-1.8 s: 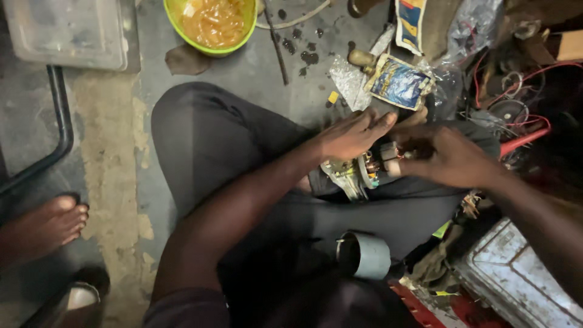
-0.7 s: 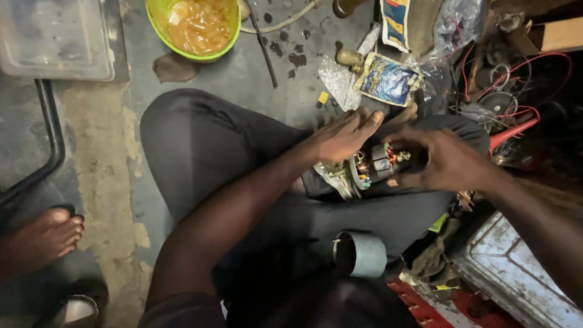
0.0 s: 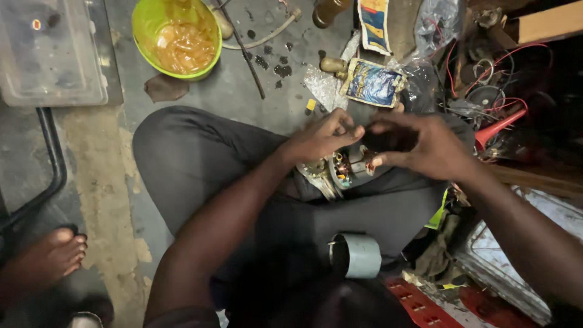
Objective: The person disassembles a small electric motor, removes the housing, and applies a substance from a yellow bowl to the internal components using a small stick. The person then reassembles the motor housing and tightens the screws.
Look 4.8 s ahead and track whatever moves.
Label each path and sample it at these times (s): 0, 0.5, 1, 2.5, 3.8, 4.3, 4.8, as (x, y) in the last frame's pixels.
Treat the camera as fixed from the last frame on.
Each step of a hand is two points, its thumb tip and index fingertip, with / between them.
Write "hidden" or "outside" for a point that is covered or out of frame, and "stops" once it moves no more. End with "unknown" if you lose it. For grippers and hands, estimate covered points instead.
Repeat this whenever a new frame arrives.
motor armature and gearbox assembly: (337, 171) (330, 165) (339, 146) (310, 115) (315, 136) (331, 137) (315, 130)
grey-blue cylindrical motor housing: (356, 256) (356, 256) (356, 256) (356, 256) (382, 213) (383, 181) (368, 204)
long thin metal bolt: (332, 250) (332, 250) (332, 250) (332, 250) (351, 205) (353, 169) hidden
left hand: (360, 133)/(348, 125) (342, 123)/(342, 120) (262, 85)/(318, 60) (248, 108)/(283, 85) (300, 141)/(287, 111) (346, 171)/(301, 103) (321, 144)/(278, 106)
right hand: (376, 166)/(372, 116) (370, 185)/(362, 124) (374, 163)/(365, 124) (376, 227)/(374, 203) (391, 243)/(392, 182) (385, 216)/(398, 158) (356, 235)/(388, 189)

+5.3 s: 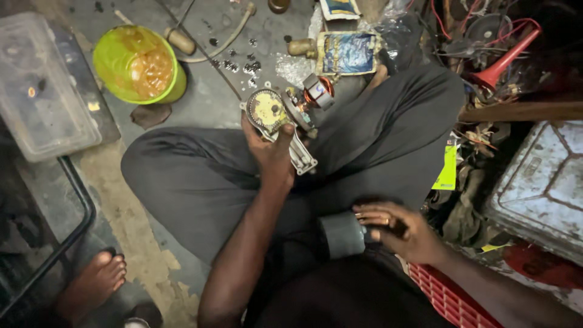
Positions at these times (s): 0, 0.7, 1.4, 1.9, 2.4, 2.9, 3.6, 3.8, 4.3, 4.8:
motor armature and gearbox assembly: (285, 116) (347, 155) (341, 144) (355, 155) (331, 144) (236, 134) (278, 138) (283, 139) (290, 144) (292, 144)
grey-blue cylindrical motor housing: (343, 234) (346, 236) (346, 236) (346, 236) (346, 236) (346, 236) (354, 229) (398, 167) (404, 140) (405, 154)
long thin metal bolt: hidden (371, 220) (369, 217) (371, 223) (401, 126) (286, 87) (281, 80) stops
left hand: (290, 124)/(249, 103) (353, 169)/(318, 138) (346, 155)/(313, 133) (361, 167)/(321, 138) (319, 144)/(311, 136) (194, 148)/(233, 136) (230, 135)/(262, 127) (239, 132)/(265, 126) (244, 134)/(270, 122) (247, 133)/(269, 117)
right hand: (372, 239)/(362, 212) (385, 224)/(394, 216) (388, 223)/(395, 219) (394, 224)/(407, 219) (424, 123)/(438, 121) (294, 70)/(296, 63) (369, 248)/(348, 202) (389, 201)/(410, 143) (407, 175)/(421, 107) (437, 153)/(416, 118)

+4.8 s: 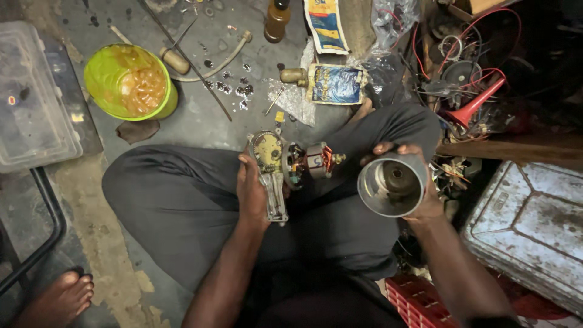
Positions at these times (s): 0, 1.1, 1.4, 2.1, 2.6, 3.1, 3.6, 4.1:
grey-blue cylindrical motor housing: (393, 184) (392, 166) (415, 154) (423, 177) (409, 184) (398, 149) (387, 156) (397, 138)
left hand: (241, 154)/(262, 139) (242, 153)/(265, 147) (241, 153)/(266, 152) (241, 154)/(264, 149) (240, 154)/(266, 151) (238, 154)/(261, 143) (243, 157)/(250, 135) (263, 174)/(258, 134)
right hand: (422, 185)/(402, 150) (375, 190)/(405, 148) (445, 179)/(409, 143) (452, 171)/(403, 142) (458, 180)/(389, 146) (446, 152)/(418, 117) (399, 173)/(394, 126) (426, 152)/(405, 119)

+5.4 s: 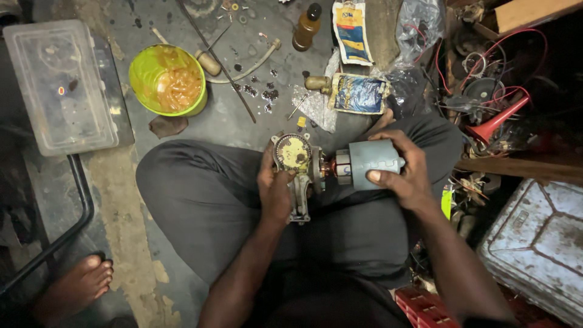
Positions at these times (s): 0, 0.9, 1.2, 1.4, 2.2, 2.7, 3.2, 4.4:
motor armature and gearbox assembly: (304, 169) (304, 170) (306, 171) (305, 170) (307, 170) (317, 178) stops
grey-blue cylindrical motor housing: (374, 164) (350, 169) (352, 169) (350, 169) (350, 168) (360, 182) (367, 182) (367, 182)
left hand: (288, 170)/(278, 138) (295, 170)/(289, 140) (297, 166)/(288, 140) (297, 169)/(289, 139) (303, 167)/(289, 141) (315, 187)/(302, 145) (321, 186)/(307, 141) (321, 179)/(307, 147)
right hand: (375, 175)/(374, 139) (349, 184)/(354, 144) (350, 184)/(353, 144) (351, 182)/(354, 144) (350, 180)/(353, 146) (358, 205)/(353, 162) (363, 201)/(363, 164) (363, 196)/(363, 162)

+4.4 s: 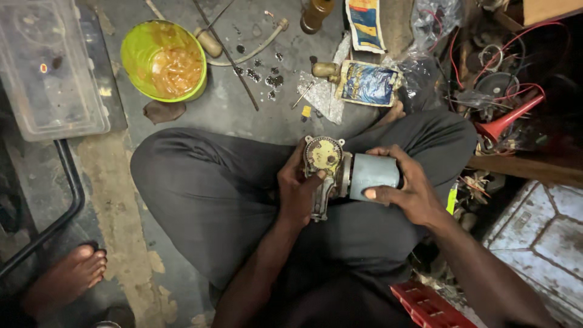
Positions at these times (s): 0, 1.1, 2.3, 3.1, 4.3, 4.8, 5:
grey-blue cylindrical motor housing: (373, 178) (382, 178) (377, 173) (378, 171) (365, 170) (367, 171) (377, 166)
left hand: (325, 172)/(311, 138) (325, 174)/(311, 139) (325, 171)/(311, 139) (332, 179)/(310, 133) (319, 158)/(321, 148) (327, 171)/(317, 140) (317, 155)/(312, 130)
right hand: (370, 193)/(370, 156) (379, 197)/(378, 155) (371, 197)/(376, 150) (374, 196)/(376, 148) (368, 198)/(373, 145) (366, 201)/(367, 146) (372, 198)/(372, 143)

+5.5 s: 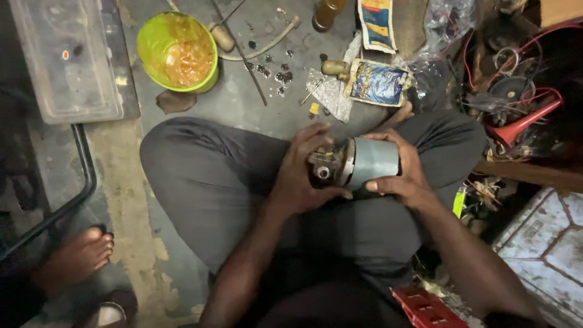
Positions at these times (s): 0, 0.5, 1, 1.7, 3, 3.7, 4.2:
motor armature and gearbox assembly: (329, 164) (324, 159) (324, 165) (317, 158) (315, 161) stops
grey-blue cylindrical motor housing: (374, 161) (373, 158) (367, 163) (366, 163) (362, 170) stops
left hand: (353, 195)/(328, 136) (354, 190)/(320, 144) (350, 192)/(325, 150) (280, 143)/(304, 113) (283, 147)/(310, 121) (286, 149)/(309, 124) (281, 149)/(307, 120)
right hand: (374, 185)/(365, 139) (375, 182)/(366, 138) (361, 189)/(361, 142) (355, 186)/(364, 143) (355, 195)/(362, 145) stops

